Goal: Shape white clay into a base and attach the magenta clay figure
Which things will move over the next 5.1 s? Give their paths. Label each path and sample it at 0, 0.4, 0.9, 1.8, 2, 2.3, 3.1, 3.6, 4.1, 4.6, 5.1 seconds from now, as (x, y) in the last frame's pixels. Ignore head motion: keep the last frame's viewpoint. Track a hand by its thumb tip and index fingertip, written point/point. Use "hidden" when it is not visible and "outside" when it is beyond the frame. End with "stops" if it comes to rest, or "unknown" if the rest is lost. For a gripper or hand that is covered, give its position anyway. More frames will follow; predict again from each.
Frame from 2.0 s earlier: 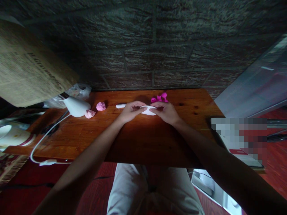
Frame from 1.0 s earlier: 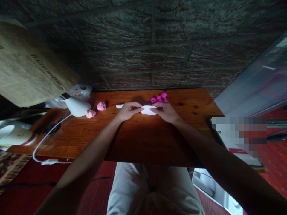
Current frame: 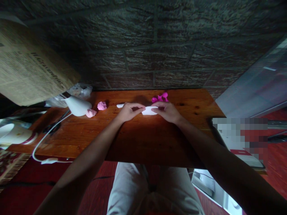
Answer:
left hand: (145, 110)/(146, 108) (146, 110)/(145, 109) (148, 111)/(146, 111) (148, 110)/(147, 110) (149, 110)/(148, 109) (149, 110)/(148, 110) (148, 112)/(146, 112) stops

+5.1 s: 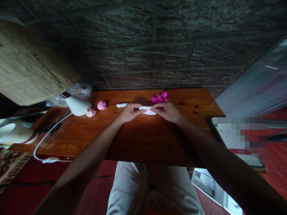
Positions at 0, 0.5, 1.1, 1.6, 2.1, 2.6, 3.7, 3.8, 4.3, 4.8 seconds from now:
left hand: (147, 110)/(144, 113) (146, 109)/(142, 112) (146, 111)/(145, 112) (146, 110)/(144, 111) (147, 109)/(145, 108) (147, 109)/(146, 109) (146, 108)/(145, 106) (145, 109)/(144, 107) (146, 111)/(144, 111) (146, 112)/(144, 111)
right hand: (151, 110)/(149, 110) (150, 111)/(152, 114) (149, 112)/(149, 115) (151, 113)/(154, 116) (149, 111)/(151, 114) (148, 109)/(150, 114) (151, 107)/(151, 109) (152, 109)/(151, 107) (152, 111)/(151, 111) (153, 113)/(155, 115)

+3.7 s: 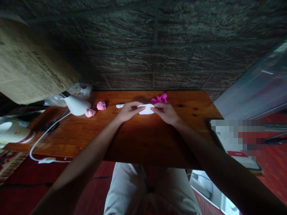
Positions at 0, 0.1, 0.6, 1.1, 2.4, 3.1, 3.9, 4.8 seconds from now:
right hand: (151, 109)/(151, 110) (152, 110)/(150, 109) (152, 113)/(151, 112) (152, 115)/(155, 116) (149, 114)/(147, 112) (152, 112)/(149, 112) (149, 113)/(146, 109) (147, 113)/(147, 104)

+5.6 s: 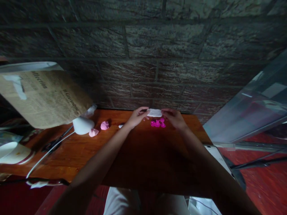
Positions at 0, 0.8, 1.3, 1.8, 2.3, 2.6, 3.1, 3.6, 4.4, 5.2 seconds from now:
large flat white clay slab: (154, 113) (146, 139) stops
small white clay piece: (121, 126) (127, 126) (145, 128) (144, 130) (145, 129) (144, 131) (144, 133) (145, 132) (157, 144) (162, 151)
left hand: (151, 113)/(150, 110) (125, 128)/(127, 125) (144, 132)/(146, 127) (144, 133)/(145, 130) (143, 132)/(144, 128) (142, 131)/(144, 127) (144, 136)/(146, 133) (144, 134)/(146, 129) (137, 129)/(138, 124) (132, 124)/(134, 123)
right hand: (161, 112)/(160, 111) (153, 136)/(151, 136) (145, 132)/(143, 127) (148, 132)/(146, 130) (148, 133)/(146, 129) (148, 137)/(145, 130) (145, 140)/(142, 136) (146, 137)/(145, 135) (152, 140)/(150, 140) (159, 139)/(161, 150)

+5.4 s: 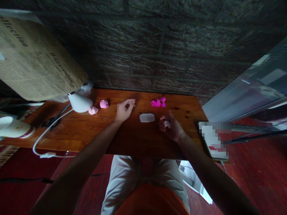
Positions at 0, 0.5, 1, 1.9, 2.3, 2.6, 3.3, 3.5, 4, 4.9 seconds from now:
large flat white clay slab: (147, 118) (147, 118) (147, 118) (147, 118) (147, 118) (147, 118) (147, 118) (147, 118) (147, 118) (132, 109)
small white clay piece: (166, 124) (164, 127) hidden hidden hidden hidden (165, 134) (165, 134) (158, 125) (154, 122)
left hand: (134, 101)/(135, 101) (134, 102)/(136, 101) (133, 102)/(135, 101) (134, 102)/(136, 101) (135, 103)/(137, 102) (137, 103)/(138, 102) (137, 104)/(138, 103) (138, 104)/(139, 104) (146, 116)/(146, 109) (132, 114)/(137, 106)
right hand: (166, 109)/(161, 119) (160, 116)/(159, 119) (166, 109)/(169, 125) (159, 121)/(156, 122) (155, 131)/(154, 118) (150, 137)/(152, 118) (169, 122)/(166, 111) (165, 134)/(163, 131) (156, 129)/(156, 127) (154, 121)/(153, 121)

